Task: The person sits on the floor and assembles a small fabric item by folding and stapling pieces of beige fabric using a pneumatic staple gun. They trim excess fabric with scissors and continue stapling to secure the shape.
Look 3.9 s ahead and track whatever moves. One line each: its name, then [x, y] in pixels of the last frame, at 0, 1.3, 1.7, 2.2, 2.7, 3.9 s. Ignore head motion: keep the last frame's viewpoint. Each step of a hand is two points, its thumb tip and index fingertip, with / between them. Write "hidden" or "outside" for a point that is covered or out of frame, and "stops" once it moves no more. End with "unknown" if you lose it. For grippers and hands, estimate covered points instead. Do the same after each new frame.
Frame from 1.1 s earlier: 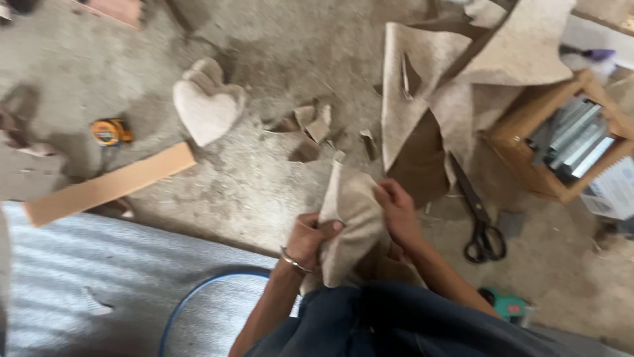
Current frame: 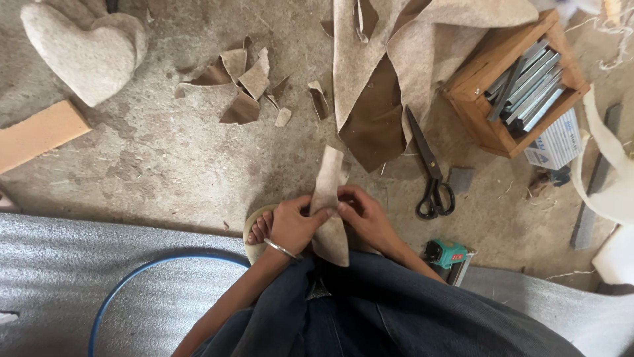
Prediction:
beige fabric piece with brown backing: [330, 206] [290, 142] [273, 127] [270, 122] [268, 107] [250, 125]
yellow foam piece: hidden [309, 177] [296, 174] [278, 169] hidden hidden
large black scissors: [432, 174] [431, 164] [431, 169] [408, 197] [353, 210] [349, 205]
left hand: [331, 212]/[325, 205] [289, 178]/[282, 156] [260, 172]/[268, 141] [268, 163]/[254, 136] [280, 164]/[256, 134] [249, 160]/[244, 140]
right hand: [338, 206]/[334, 189] [427, 191]/[447, 174] [423, 203]/[440, 185] [429, 236]/[403, 224] [406, 264]/[365, 235] [365, 243]/[371, 242]

